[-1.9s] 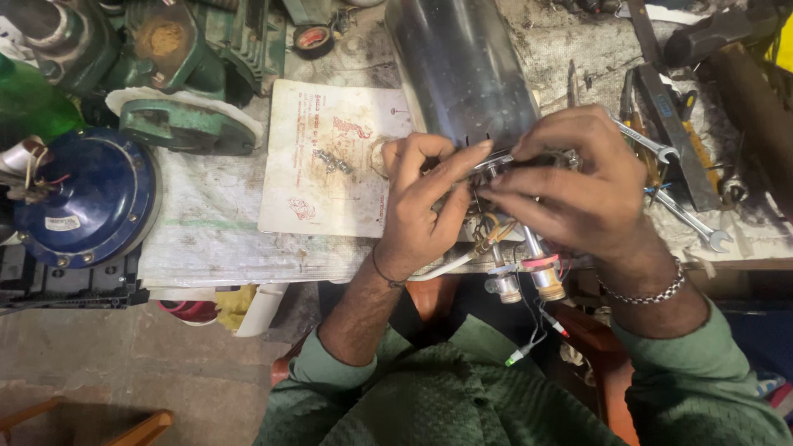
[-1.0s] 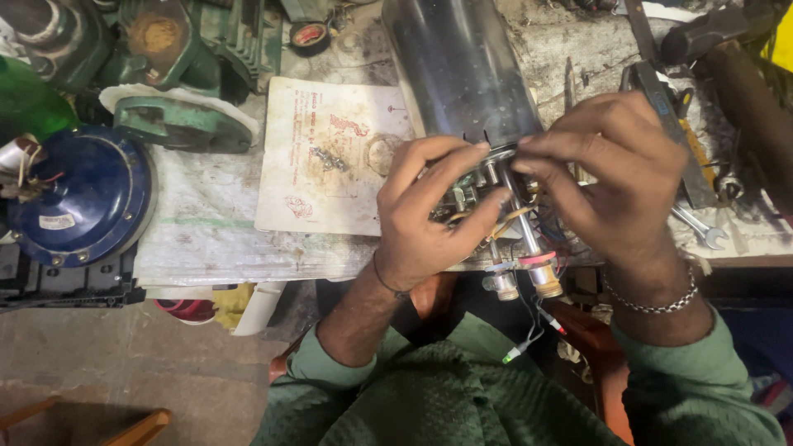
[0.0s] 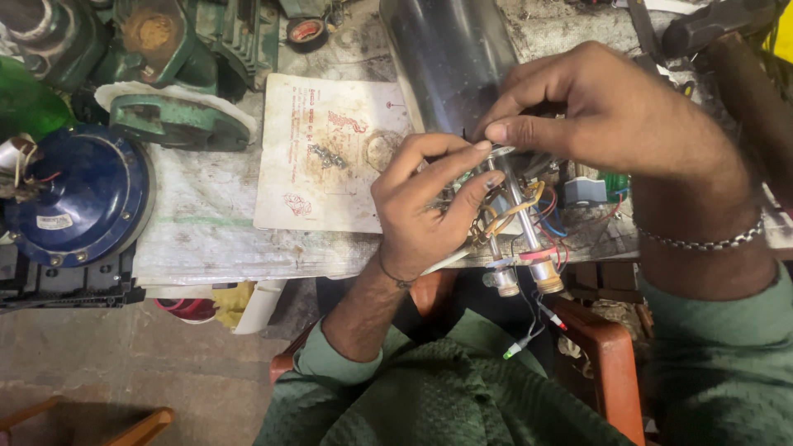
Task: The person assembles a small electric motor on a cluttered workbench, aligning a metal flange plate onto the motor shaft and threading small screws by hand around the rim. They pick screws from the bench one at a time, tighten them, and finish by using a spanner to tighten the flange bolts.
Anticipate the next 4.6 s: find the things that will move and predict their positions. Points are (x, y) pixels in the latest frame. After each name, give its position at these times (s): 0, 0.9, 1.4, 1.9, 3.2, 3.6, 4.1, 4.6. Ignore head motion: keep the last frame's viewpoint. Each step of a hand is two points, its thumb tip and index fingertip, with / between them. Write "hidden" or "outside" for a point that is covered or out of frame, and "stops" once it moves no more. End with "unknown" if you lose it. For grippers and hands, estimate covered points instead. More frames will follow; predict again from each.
left hand: (496, 177)/(483, 146) (498, 168)/(478, 155) (520, 177)/(483, 157) (521, 171)/(479, 160) (511, 167)/(484, 157) (508, 170)/(478, 155) (508, 162)/(479, 151) (502, 166)/(476, 156)
right hand: (500, 142)/(487, 136) (489, 139)/(480, 125) (512, 136)/(507, 122) (515, 134)/(506, 121) (517, 139)/(495, 123) (512, 138)/(491, 122) (504, 129)/(488, 114) (504, 130)/(487, 114)

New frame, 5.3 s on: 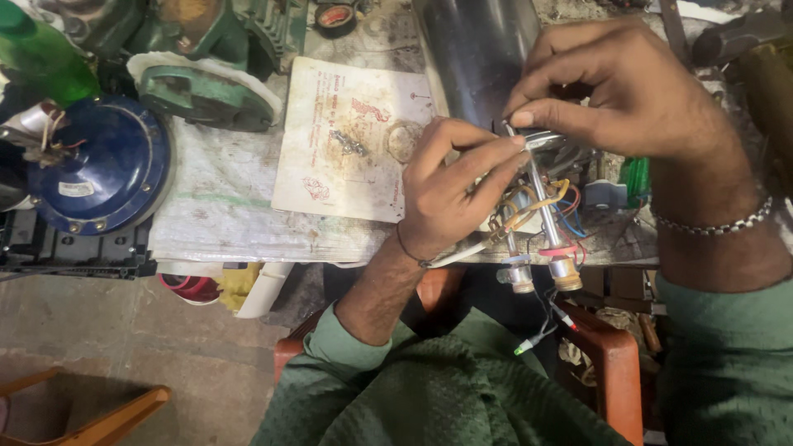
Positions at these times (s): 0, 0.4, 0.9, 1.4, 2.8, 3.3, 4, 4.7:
small steel bolt with nut: (509, 130) (502, 134) (506, 129) (506, 127) (484, 100) (545, 127) (548, 177) (535, 190)
left hand: (518, 159)/(517, 141) (506, 166)/(521, 148) (503, 164)/(520, 146) (505, 157)/(512, 149) (503, 161)/(519, 144) (499, 160)/(496, 155) (519, 202)/(519, 186) (516, 207)/(512, 185)
right hand: (526, 123)/(517, 105) (517, 128)/(509, 110) (527, 126)/(507, 110) (516, 127)/(493, 115) (490, 87)/(472, 81) (560, 128)/(565, 105) (562, 166)/(562, 154) (555, 187)/(548, 169)

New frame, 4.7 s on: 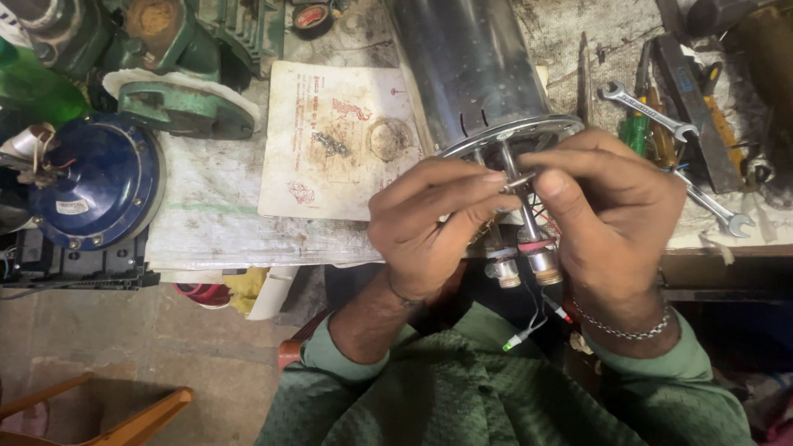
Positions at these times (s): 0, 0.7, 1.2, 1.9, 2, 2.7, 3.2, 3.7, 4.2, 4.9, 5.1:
small steel bolt with nut: (520, 181) (524, 211) (523, 206) (533, 191) (535, 189) (543, 189) (555, 199) (547, 180) (534, 175) (289, 162) (285, 165)
left hand: (504, 199)/(496, 177) (506, 223)/(510, 199) (509, 217)/(523, 208) (517, 210)/(526, 184) (516, 211)/(526, 184) (516, 199)/(528, 191) (532, 209)/(539, 195) (520, 190)/(528, 175) (521, 192)/(525, 177) (299, 166)/(283, 156) (294, 172)/(277, 155)
right hand: (540, 177)/(534, 158) (527, 227)/(545, 209) (518, 239)/(537, 230) (565, 197)/(582, 179) (566, 200)/(580, 182) (567, 195)/(568, 188) (571, 184)/(569, 190) (591, 201)/(567, 180) (603, 206)/(583, 161) (648, 205)/(648, 182) (676, 199)/(677, 184)

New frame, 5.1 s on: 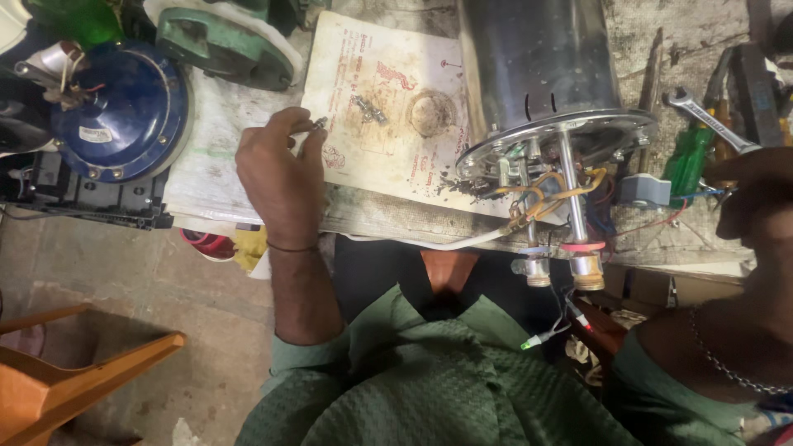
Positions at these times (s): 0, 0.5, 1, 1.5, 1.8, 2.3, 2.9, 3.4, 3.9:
silver open-ended spanner: (716, 125) (716, 125) (716, 125) (720, 128) (746, 106) (668, 139) (594, 114) (590, 98) (534, 99)
steel cylinder with flange, pipes and wires: (543, 72) (543, 72) (543, 72) (542, 72) (553, 73) (560, 70) (551, 64) stops
left hand: (320, 136)/(305, 114) (328, 145)/(302, 107) (469, 168)/(451, 118) (486, 160)/(486, 124) (523, 159)/(522, 123) (536, 169)/(551, 121) (524, 161)/(549, 124) (528, 157)/(549, 125) (512, 157)/(540, 123)
right hand: (706, 224)/(709, 209) (722, 216)/(729, 208) (750, 198)/(761, 179) (705, 158)/(719, 119) (726, 142)/(739, 121) (693, 181)/(703, 172) (667, 134)/(679, 128) (654, 140)/(673, 128) (539, 114)/(526, 69)

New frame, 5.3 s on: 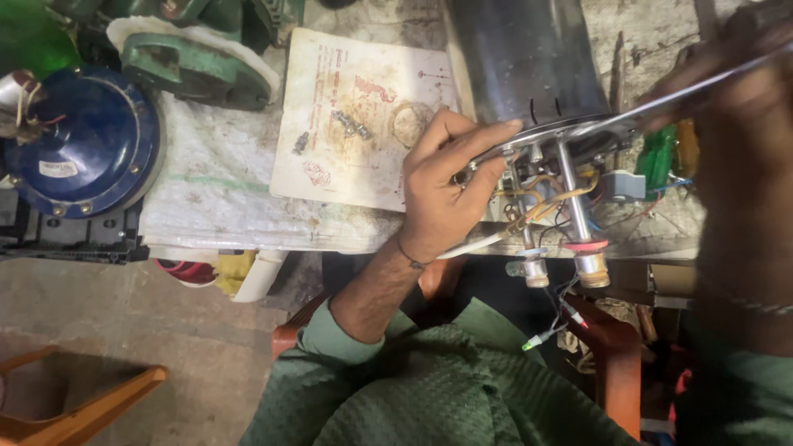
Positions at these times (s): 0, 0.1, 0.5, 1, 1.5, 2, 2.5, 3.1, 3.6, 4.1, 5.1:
silver open-ended spanner: (688, 89) (642, 120) (606, 130) (580, 148) (572, 120) (503, 172) (516, 210) (627, 118) (596, 138) (571, 159) (574, 150)
left hand: (501, 162)/(510, 125) (502, 161)/(512, 126) (498, 160)/(515, 120) (493, 158)/(516, 121) (496, 153)/(518, 122) (507, 164)/(522, 122) (491, 133)/(518, 124) (497, 135)/(516, 126) (494, 133)/(508, 128) stops
right hand: (666, 90)/(678, 76) (656, 118)/(674, 100) (631, 124)/(655, 122) (594, 146)/(605, 137) (578, 119)/(590, 77) (466, 248)/(434, 226) (541, 294)/(516, 264) (678, 130)/(687, 133) (635, 135)/(631, 140) (579, 156)/(583, 149) (597, 155)/(603, 140)

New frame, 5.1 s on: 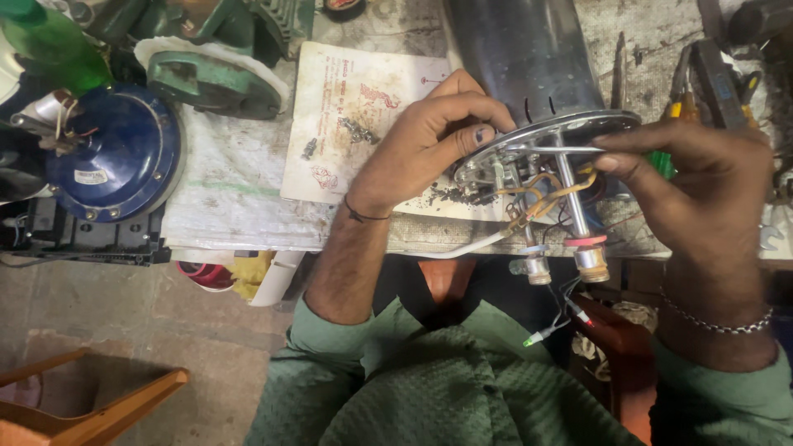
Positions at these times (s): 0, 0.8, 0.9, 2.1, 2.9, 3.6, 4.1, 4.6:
silver open-ended spanner: (580, 150) (476, 183) (483, 186) hidden hidden hidden hidden hidden
right hand: (603, 154)/(608, 140) (471, 265)/(453, 245) (484, 269)/(466, 254) (524, 164)/(499, 156) (522, 166)/(495, 156) (508, 168)/(516, 154) (506, 171)/(504, 159) (509, 174)/(522, 162)

